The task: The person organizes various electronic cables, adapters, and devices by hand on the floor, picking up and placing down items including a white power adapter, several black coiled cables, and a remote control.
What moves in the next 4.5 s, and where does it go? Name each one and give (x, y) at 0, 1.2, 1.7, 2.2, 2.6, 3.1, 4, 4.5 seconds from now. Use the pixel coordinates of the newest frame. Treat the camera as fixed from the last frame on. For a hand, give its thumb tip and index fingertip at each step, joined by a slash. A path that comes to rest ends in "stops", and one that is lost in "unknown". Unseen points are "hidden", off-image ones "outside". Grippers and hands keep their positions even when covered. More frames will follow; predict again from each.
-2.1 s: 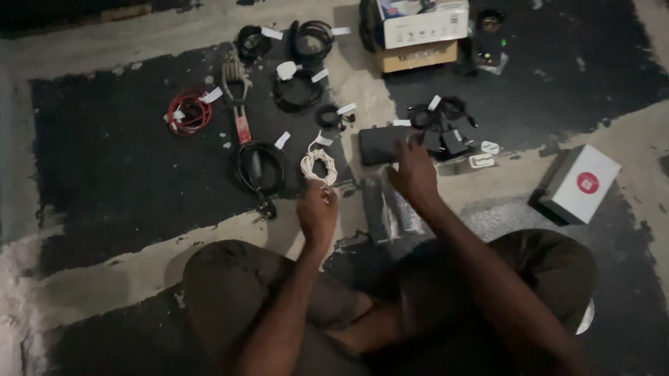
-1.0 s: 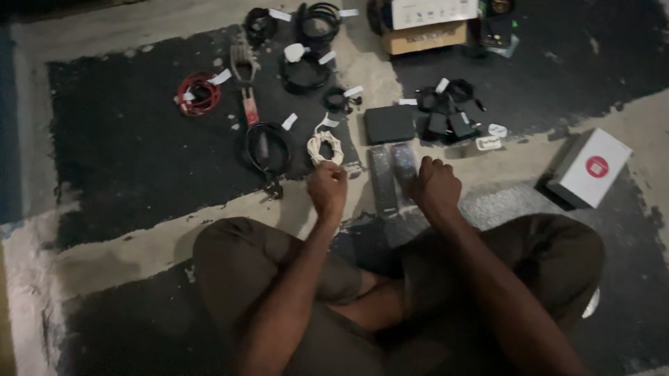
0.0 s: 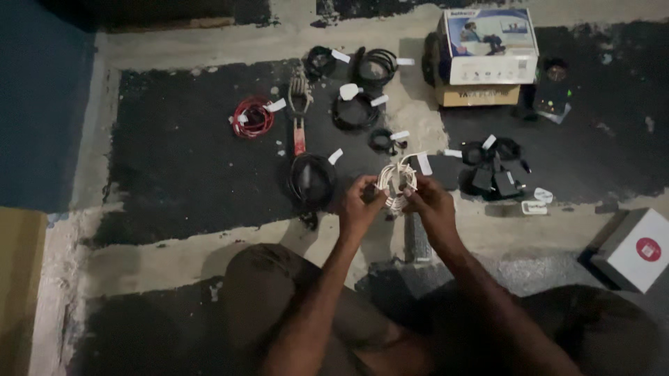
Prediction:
white coiled cable: (396, 182) (286, 105) (291, 107) (298, 105) (303, 108) (309, 111) (367, 65) (362, 61)
black coiled cable with white plug: (354, 112) (354, 112) (347, 115) (371, 59) (365, 70) stops
left hand: (387, 192)/(380, 183) (283, 120)/(276, 117) (288, 122)/(283, 119) (295, 122)/(290, 118) (301, 124)/(295, 120) (311, 130)/(302, 121) (307, 127)/(304, 120) (301, 125)/(302, 121)
right hand: (407, 190)/(408, 177) (380, 81)/(383, 71) (366, 113)/(374, 113) (392, 64)/(392, 67) (393, 70)/(399, 75) (327, 124)/(328, 122) (378, 82)/(387, 88) (326, 68)/(331, 86)

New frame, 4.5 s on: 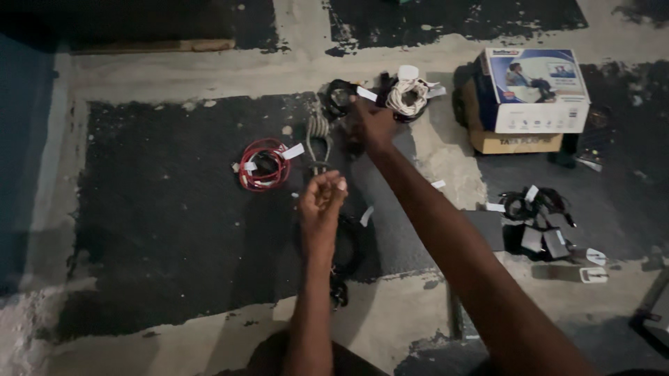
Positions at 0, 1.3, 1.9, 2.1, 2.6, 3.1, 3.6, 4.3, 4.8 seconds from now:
black coiled AV cable with yellow plug: (341, 98) (435, 218) (287, 189) (259, 177) (252, 182) (265, 169) (265, 169) (265, 169) (259, 172)
immersion heater with red handle and black cord: (322, 201) (322, 201) (322, 201) (322, 201) (316, 205) (325, 188) (344, 156) (345, 147) (345, 147)
left hand: (342, 184)/(338, 175) (420, 231)/(415, 220) (283, 203)/(279, 208) (260, 186)/(261, 190) (269, 204)/(254, 205) (334, 195)/(328, 200) (350, 164)/(345, 167) (245, 165)/(228, 164) (255, 175)/(244, 170)
right hand: (354, 100)/(358, 120) (442, 240)/(440, 240) (380, 262)/(378, 252) (362, 284)/(364, 272) (335, 288)/(355, 275) (334, 296)/(348, 267) (354, 251)/(370, 226) (312, 210)/(333, 186) (261, 172)/(276, 139)

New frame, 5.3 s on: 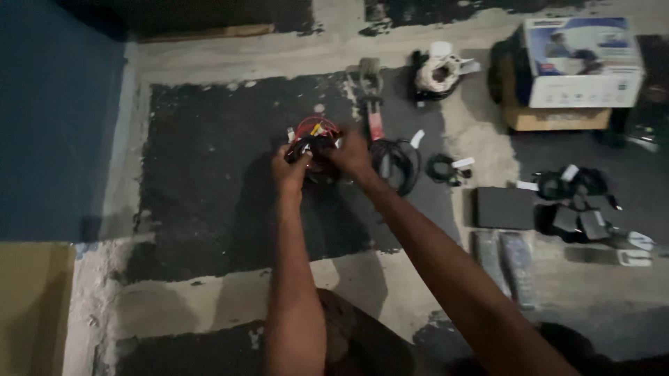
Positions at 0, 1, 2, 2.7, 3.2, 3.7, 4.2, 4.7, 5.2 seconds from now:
black coiled AV cable with yellow plug: (316, 153) (490, 130) (484, 137) stops
red coiled cable: (317, 140) (488, 122) (482, 131) stops
small black coiled earphone cable: (442, 168) (462, 165) (460, 192) stops
long grey remote in plastic sleeve: (490, 265) (490, 265) (490, 265) (484, 257) (486, 246) (491, 247) stops
dark remote with blue buttons in plastic sleeve: (517, 267) (517, 267) (517, 267) (507, 253) (506, 240) (517, 245) (526, 250) stops
left hand: (309, 152)/(299, 143) (462, 161)/(461, 146) (478, 223)/(469, 215) (483, 253)/(478, 231) (480, 242)/(476, 221) (482, 242)/(473, 223) (455, 247)/(451, 236) (488, 266)/(487, 257) (593, 290)/(597, 262)
right hand: (318, 147)/(331, 133) (493, 131)/(495, 122) (567, 175)/(574, 164) (507, 262)/(524, 228) (506, 250)/(527, 216) (526, 247)/(542, 227) (543, 249)/(552, 252) outside (640, 246)/(646, 222)

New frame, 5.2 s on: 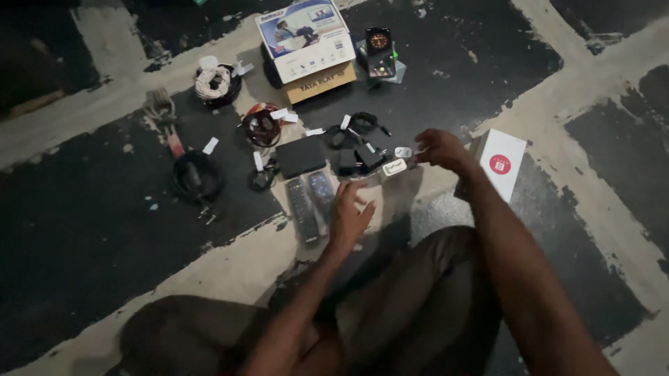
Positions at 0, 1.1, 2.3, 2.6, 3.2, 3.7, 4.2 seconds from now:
white rectangular power adapter: (394, 167) (397, 171) (387, 170) (385, 170) (381, 169) (377, 169) (385, 167)
white rounded power adapter: (403, 153) (407, 155) (404, 163) (402, 164) (405, 154) (410, 158) (436, 133)
left hand: (373, 204)/(365, 183) (395, 180)/(392, 165) (386, 180)/(380, 167) (383, 181)/(378, 166) (382, 176)/(374, 158) (405, 177)/(399, 168) (389, 180)/(377, 158)
right hand: (416, 159)/(417, 141) (414, 164)/(404, 151) (411, 171)/(399, 159) (408, 174)/(395, 161) (413, 158)/(402, 152) (418, 167)/(409, 154) (434, 134)/(431, 121)

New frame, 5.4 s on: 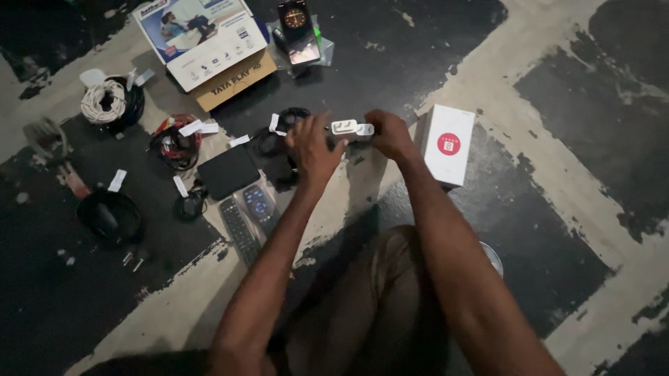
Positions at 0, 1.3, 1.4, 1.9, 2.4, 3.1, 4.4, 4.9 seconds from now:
immersion heater with red handle and black cord: (78, 187) (78, 187) (78, 187) (78, 187) (78, 187) (78, 187) (92, 194) (64, 201)
white rectangular power adapter: (344, 127) (363, 133) stops
white rounded power adapter: (365, 131) (382, 137) stops
white box with red circle logo: (447, 145) (266, 252) (234, 290) (159, 264) (100, 272) (108, 276) (75, 288) (75, 288)
left hand: (345, 142)/(330, 113) (188, 276)/(216, 252) (206, 282)/(224, 259) (155, 285)/(147, 276) (107, 286)/(102, 289) (118, 291)/(114, 289) (132, 218)/(97, 199) (102, 212)/(84, 195)
right hand: (368, 136)/(370, 119) (313, 261)/(265, 204) (286, 287)/(218, 248) (222, 284)/(199, 244) (229, 282)/(218, 258) (235, 276)/(226, 254) (235, 253)/(225, 243) (172, 186)/(167, 162)

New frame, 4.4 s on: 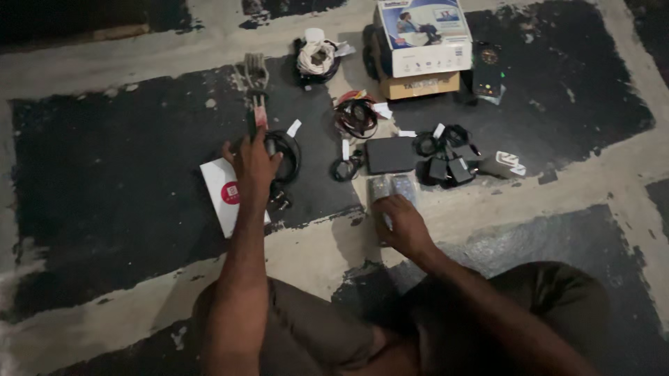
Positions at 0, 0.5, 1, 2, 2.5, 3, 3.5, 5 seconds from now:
black coiled AV cable with yellow plug: (356, 117) (349, 119) (362, 111) (299, 115) stops
red coiled cable: (355, 113) (355, 113) (355, 113) (355, 113) (353, 116) (364, 105) (367, 82) (357, 88)
immersion heater with red handle and black cord: (261, 121) (252, 117) (252, 125) (250, 124) (252, 129) (246, 126) (250, 123) (250, 123)
small black coiled earphone cable: (344, 168) (344, 168) (344, 168) (344, 168) (344, 168) (344, 168) hidden (344, 186)
left hand: (280, 156)/(262, 127) (276, 139)/(271, 119) (299, 135)/(298, 122) (275, 142)/(273, 139) (274, 146)/(265, 138) (271, 142)/(260, 140) (356, 144)/(355, 133) (337, 186)/(340, 181)
right hand: (380, 222)/(376, 209) (342, 141)/(351, 120) (354, 127)/(357, 119) (303, 132)/(307, 116) (346, 133)/(343, 124) (361, 118)/(362, 113) (372, 96)/(373, 90) (390, 178)/(388, 163)

